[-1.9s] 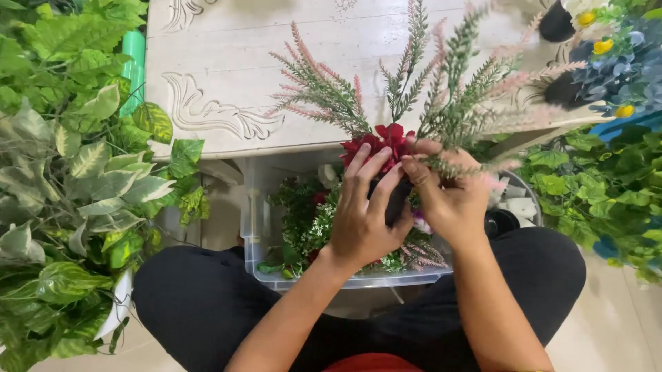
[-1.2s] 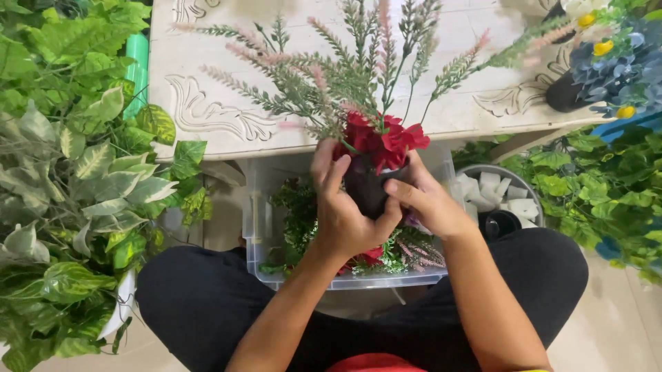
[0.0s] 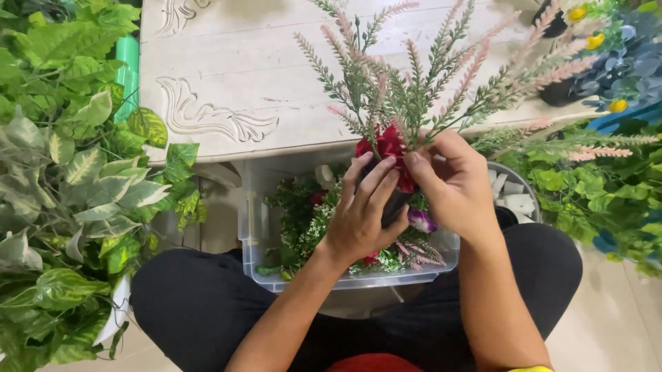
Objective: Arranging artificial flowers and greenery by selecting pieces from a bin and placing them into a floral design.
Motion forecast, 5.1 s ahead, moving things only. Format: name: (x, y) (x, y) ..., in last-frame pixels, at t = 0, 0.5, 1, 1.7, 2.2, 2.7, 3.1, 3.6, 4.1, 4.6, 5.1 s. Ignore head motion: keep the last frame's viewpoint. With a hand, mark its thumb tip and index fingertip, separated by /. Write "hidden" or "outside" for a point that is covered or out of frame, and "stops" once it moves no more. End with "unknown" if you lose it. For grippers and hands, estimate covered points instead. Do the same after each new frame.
black pot with red flowers and pink-tipped sprigs: (387, 165) (392, 161) (390, 162) (378, 159) (366, 149) (368, 148) (373, 138) (382, 96) (370, 74) (366, 86) (342, 105)
left hand: (407, 202)/(399, 170) (413, 202)/(388, 159) (417, 202)/(393, 164) (400, 192)/(363, 150) (387, 190)/(322, 140) (385, 190)/(339, 133) (384, 183)/(356, 131) (392, 158)/(364, 114) (400, 153)/(362, 103) (398, 156)/(359, 107) (391, 164)/(355, 117)
right hand: (407, 157)/(407, 161) (403, 157)/(406, 149) (399, 163)/(414, 161) (425, 148)/(432, 145) (377, 182)/(381, 136) (372, 179)/(378, 138) (364, 167)/(387, 134) (357, 130)/(401, 93) (350, 105)/(377, 81) (342, 110)/(369, 97) (351, 130)/(398, 100)

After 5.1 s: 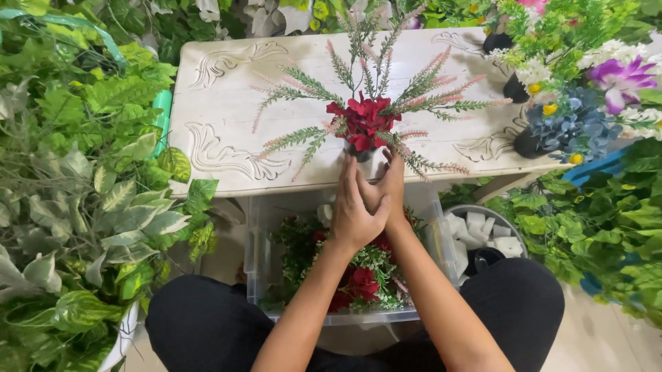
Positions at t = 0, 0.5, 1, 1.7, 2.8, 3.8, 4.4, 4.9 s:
purple and white orchid flower: (397, 249) (397, 249) (397, 249) (397, 249) (397, 249) (397, 249) (372, 242) (374, 196)
left hand: (388, 199)/(354, 158) (375, 239)/(352, 199) (341, 248)/(320, 225) (356, 274)/(346, 253) (362, 264)/(354, 240) (367, 244)/(366, 227) (347, 231)/(344, 231) (348, 208)/(363, 213)
right hand: (351, 170)/(391, 145) (348, 215)/(367, 187) (347, 266)/(354, 237) (347, 250)/(353, 222) (397, 246)/(404, 238) (380, 226)/(370, 221) (376, 250)/(381, 246) (382, 208)/(382, 206)

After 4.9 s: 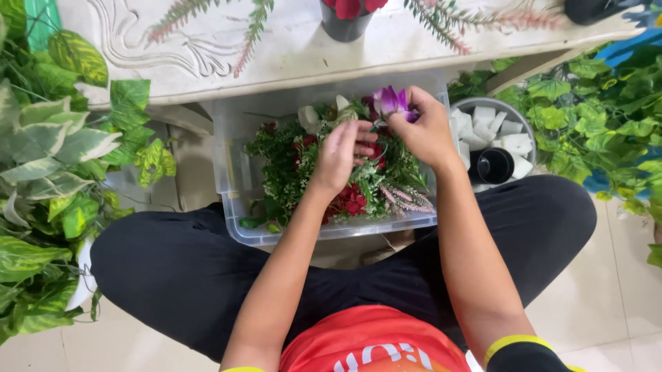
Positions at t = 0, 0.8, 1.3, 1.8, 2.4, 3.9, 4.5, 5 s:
black pot with red flowers and pink-tipped sprigs: (346, 14) (346, 14) (346, 14) outside outside outside stops
purple and white orchid flower: (393, 103) (569, 140) hidden hidden hidden outside outside outside
left hand: (354, 121)/(371, 126) (405, 142)/(387, 166) (422, 36)/(404, 3) (451, 37)/outside (459, 98)/(423, 51) (425, 96)/(415, 61) (425, 89)/(413, 50) (418, 73)/(404, 62)
right hand: (397, 119)/(396, 116) (400, 151)/(406, 135) (531, 11)/outside outside outside/(476, 1) outside/(393, 3) (364, 1)/(387, 11) (373, 17)/outside

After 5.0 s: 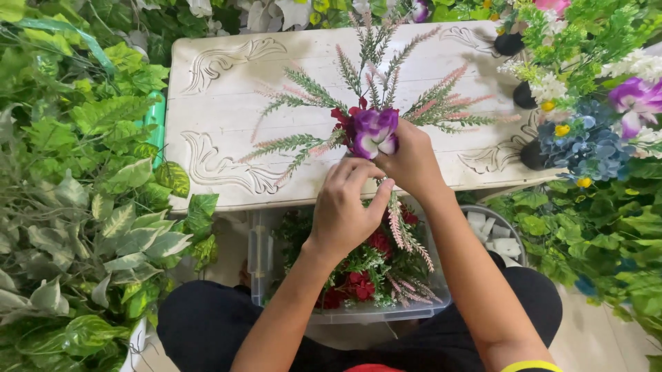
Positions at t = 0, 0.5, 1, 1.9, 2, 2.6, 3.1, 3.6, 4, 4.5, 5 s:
left hand: (390, 183)/(382, 176) (372, 154)/(367, 131) (363, 154)/(364, 135) (378, 156)/(365, 126) (377, 158)/(361, 125) (387, 167)/(368, 121) (389, 170)/(376, 124) (390, 171)/(380, 126) (391, 170)/(380, 128) (388, 157)/(364, 119) (392, 168)/(374, 127)
right hand: (365, 147)/(377, 131) (399, 151)/(389, 122) (398, 155)/(392, 126) (373, 154)/(371, 144) (374, 154)/(374, 143) (363, 144)/(373, 139) (367, 148)/(378, 155) (370, 148)/(381, 159) (368, 147)/(378, 156) (370, 157)/(379, 118) (389, 165)/(413, 114)

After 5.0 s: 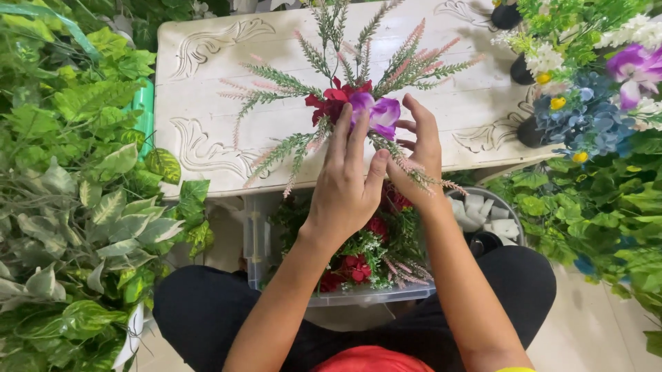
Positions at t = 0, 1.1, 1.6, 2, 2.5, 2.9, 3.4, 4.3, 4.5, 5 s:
black pot with red flowers and pink-tipped sprigs: (339, 105) (339, 105) (339, 105) (339, 105) (339, 105) (339, 105) (339, 105) (285, 110) (272, 103) (269, 92)
purple and white orchid flower: (375, 114) (375, 114) (375, 114) (375, 114) (375, 114) (375, 114) (375, 114) (312, 105) (303, 97) (294, 83)
left hand: (386, 150)/(367, 107) (330, 241)/(330, 218) (305, 213)/(310, 204) (295, 209)/(303, 202) (325, 245)/(316, 224) (330, 223)/(317, 200) (386, 202)/(349, 153) (360, 181)/(323, 141) (352, 175)/(312, 134) (352, 184)/(316, 145)
right hand: (385, 148)/(408, 94) (346, 259)/(353, 246) (364, 228)/(363, 221) (350, 234)/(344, 226) (348, 264)/(342, 249) (344, 237)/(339, 227) (346, 169)/(380, 134) (315, 139)/(341, 120) (304, 143)/(331, 119) (315, 163)/(338, 134)

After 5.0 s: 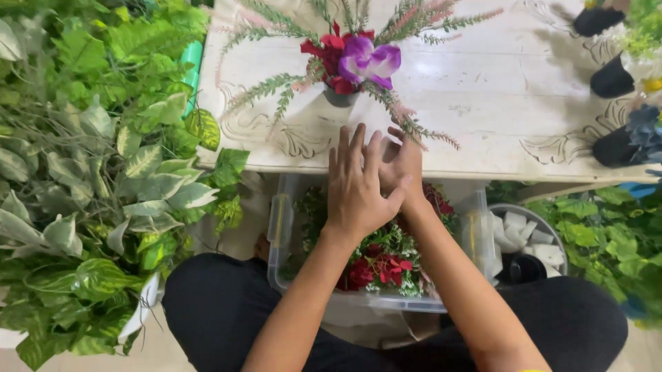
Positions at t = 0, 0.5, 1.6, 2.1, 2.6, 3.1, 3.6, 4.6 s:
small yellow bud sprig: hidden hidden hidden hidden (387, 208) (380, 207) (382, 226) (376, 221)
small yellow bud sprig: hidden hidden hidden hidden hidden (404, 215) (407, 216) (422, 227)
left hand: (411, 179)/(379, 132) (376, 216)/(371, 193) (369, 236)/(359, 226) (378, 227)/(380, 218) (387, 215)/(381, 208) (380, 210)/(377, 208) (384, 231)/(380, 228) (383, 228)/(387, 221)
right hand: (366, 154)/(393, 127) (381, 256)/(390, 233) (405, 242)/(407, 217) (407, 235)/(404, 231) (445, 209)/(441, 205) (390, 259)/(376, 243) (395, 223)/(404, 208) (423, 220)/(431, 212)

